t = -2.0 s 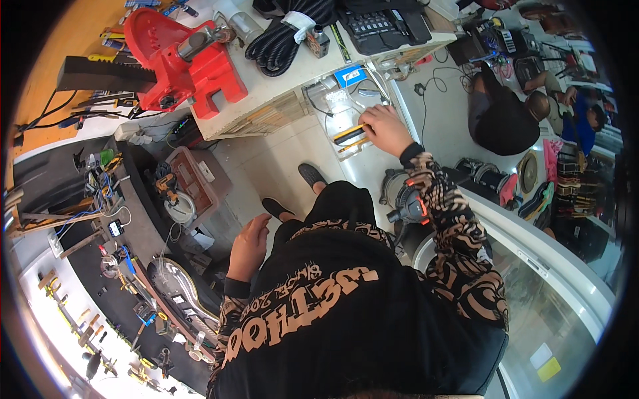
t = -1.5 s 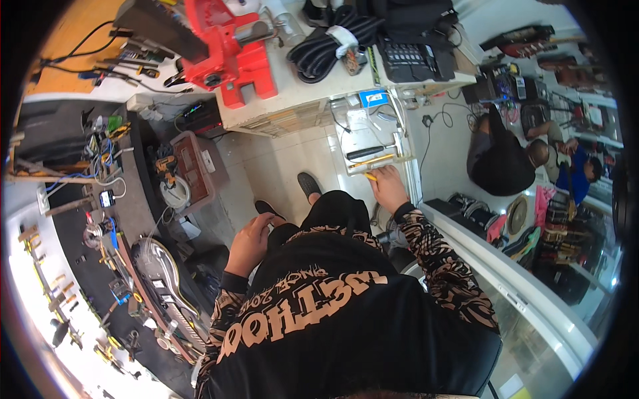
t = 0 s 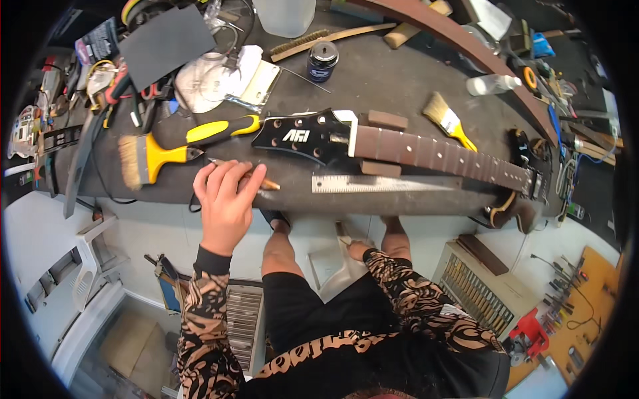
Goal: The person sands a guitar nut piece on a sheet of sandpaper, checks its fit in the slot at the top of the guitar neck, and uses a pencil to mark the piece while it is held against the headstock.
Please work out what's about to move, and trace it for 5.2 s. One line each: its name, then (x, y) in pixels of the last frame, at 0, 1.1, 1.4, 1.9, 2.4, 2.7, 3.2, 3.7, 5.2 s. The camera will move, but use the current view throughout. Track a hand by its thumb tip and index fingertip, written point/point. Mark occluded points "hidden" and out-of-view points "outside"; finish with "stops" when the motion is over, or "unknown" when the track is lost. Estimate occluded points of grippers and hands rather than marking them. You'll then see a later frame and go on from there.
yellow pencil: hidden hidden hidden (401, 212) (394, 134) (387, 132) (377, 137) (369, 130) (363, 154)
white guitar nut: (352, 137) (329, 112) (332, 98) (336, 86) (337, 105) (337, 116) (336, 130) (333, 135) (315, 130)
left hand: (243, 187)/(261, 167) (328, 159)/(347, 143) (335, 147)/(347, 138) (337, 127)/(335, 119) (339, 141)/(337, 133) (335, 145)/(337, 139) (338, 153)/(339, 146) (337, 154)/(340, 148) (330, 150)/(335, 145)
right hand: (347, 248)/(350, 247) (334, 187)/(335, 186) (339, 189)/(339, 185) (411, 234)/(411, 223) (417, 155)/(422, 147) (412, 147)/(415, 138) (406, 144)/(403, 137) (401, 139)/(397, 132) (385, 172)/(390, 160)

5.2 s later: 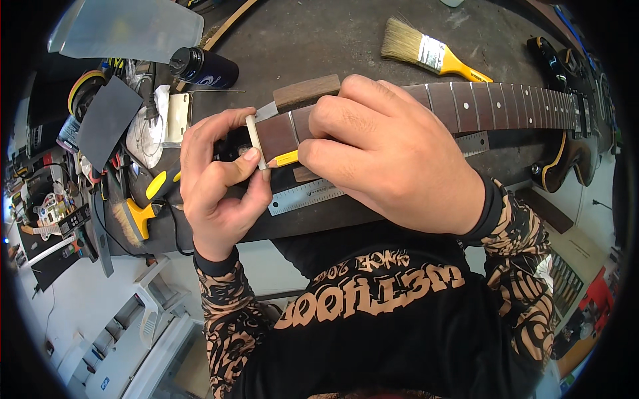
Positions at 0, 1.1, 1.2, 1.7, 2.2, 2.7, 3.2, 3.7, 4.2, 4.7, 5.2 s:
yellow pencil: (286, 159) (274, 119) (274, 118) (280, 145) (285, 160) (290, 134) (279, 111) (274, 114) stops
white guitar nut: (256, 142) (254, 142) (255, 141) (254, 140) (255, 140) (255, 143) (260, 148) (263, 148) (261, 150) (261, 151) (240, 158)
right hand: (329, 170)/(320, 154) (317, 124)/(310, 114) (318, 124)/(310, 113) (322, 149)/(321, 139) (322, 168)/(321, 156) (334, 131)/(325, 111) (324, 110)/(318, 98) (323, 121)/(314, 109) (320, 121)/(311, 111) (316, 118)/(307, 111) (314, 120)/(309, 114)

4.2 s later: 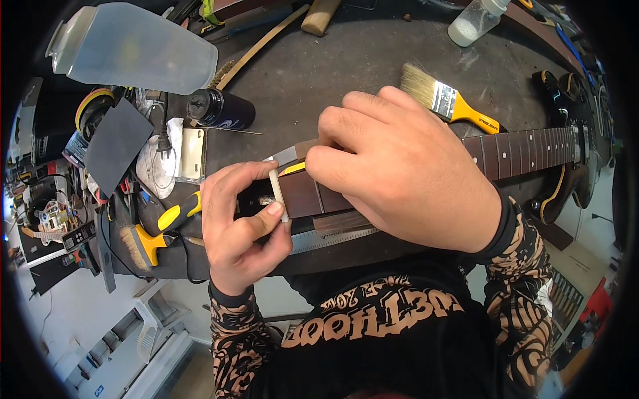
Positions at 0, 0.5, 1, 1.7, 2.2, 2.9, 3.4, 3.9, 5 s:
yellow pencil: (294, 169) (291, 170) (292, 170) (355, 69) (388, 45) stops
white guitar nut: (279, 196) (278, 196) (255, 211) (216, 237) (353, 371) (475, 262) (452, 245) (447, 249) (412, 298)
right hand: (338, 174)/(331, 166) (335, 172)/(327, 166) (333, 174)/(329, 169) (390, 62)/(378, 55) (391, 296)/(390, 255) (443, 236)/(455, 227) (431, 222)/(443, 219) (426, 230)/(436, 221) (406, 250)/(414, 244)

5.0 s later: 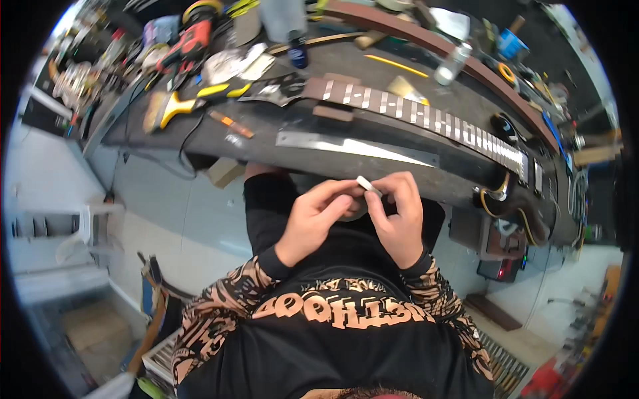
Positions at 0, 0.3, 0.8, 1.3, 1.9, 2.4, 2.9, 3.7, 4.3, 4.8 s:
white guitar nut: (365, 184) (295, 210) (261, 246) (287, 274) (399, 144) (371, 216) stops
blue bench grinder with sanding disc: hidden hidden hidden hidden hidden hidden hidden hidden (338, 296) (276, 319)
black power cord with plug: hidden hidden hidden hidden hidden hidden hidden hidden (351, 288) (294, 320)
left hand: (342, 200)/(348, 186) (317, 195)/(333, 190) (287, 218)/(298, 211) (316, 230)/(323, 233) (305, 226)/(316, 223) (325, 235)/(327, 222) (359, 184)/(355, 166) (346, 236)/(343, 218) (314, 312)/(317, 280) (280, 349)/(253, 322)
right hand: (365, 197)/(373, 187) (326, 208)/(327, 196) (323, 231)/(320, 205) (327, 241)/(314, 233) (416, 127)/(423, 120) (370, 236)/(369, 232) (396, 170)/(403, 160) (419, 244)/(421, 236) (393, 311)/(392, 297) (302, 319)/(298, 299)

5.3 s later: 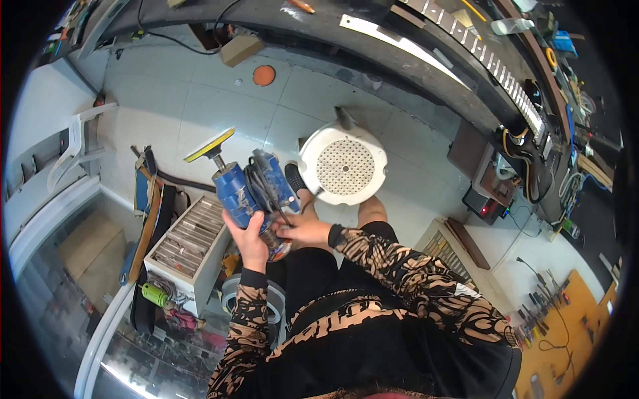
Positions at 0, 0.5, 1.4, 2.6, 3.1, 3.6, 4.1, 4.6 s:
blue bench grinder with sanding disc: (247, 192) (265, 215) (311, 233) (222, 198) (245, 139) (252, 136) (260, 136) (260, 136)
white plastic stool: (344, 168) (341, 167) (288, 131) stops
black power cord with plug: (262, 188) (279, 219) (301, 200) (408, 161) (456, 165) (449, 183) (453, 125) (390, 174)
left hand: (257, 214)/(230, 199) (259, 241)/(247, 210) (322, 270)/(298, 233) (224, 215)/(219, 200) (262, 141)/(237, 156) (289, 135)/(256, 146) (384, 127)/(407, 100) (94, 52)/(98, 43)
right hand: (281, 234)/(275, 226) (360, 188)/(358, 186) (367, 250)/(351, 220) (428, 176)/(430, 180) (512, 247)/(508, 245) (503, 246)/(504, 240) (476, 197)/(477, 195) (462, 241)/(463, 240)

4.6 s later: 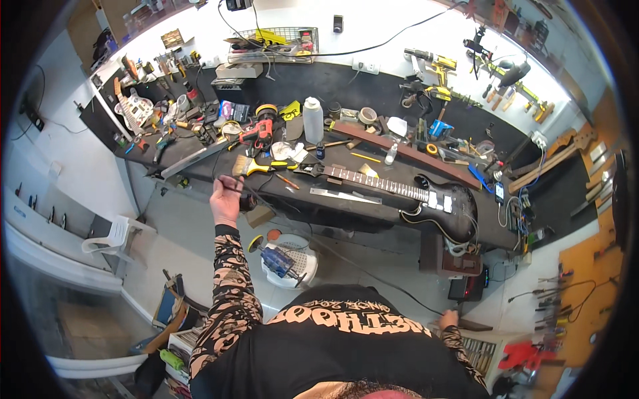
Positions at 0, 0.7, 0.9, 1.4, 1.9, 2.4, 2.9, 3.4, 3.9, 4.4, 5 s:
black power cord with plug: (351, 265) (353, 251) (336, 215) (355, 165) (359, 165) (363, 162) (367, 169) (354, 166) (354, 142) stops
left hand: (215, 181)/(221, 178) (285, 226)/(285, 226) (308, 236)/(309, 235) (280, 275)/(281, 276) (287, 267)/(286, 266) (286, 279)/(285, 278) (294, 311)/(292, 308) (290, 306)/(289, 304) (298, 286)/(298, 283) (291, 228)/(289, 221) (349, 15)/outside
right hand: (444, 314)/(444, 314) (463, 225)/(465, 196) (395, 143)/(393, 133) (385, 79)/(377, 86) (372, 77)/(377, 84) (374, 76)/(379, 81) (379, 79)/(385, 85) (370, 72)/(376, 76) (369, 99)/(378, 97) outside outside

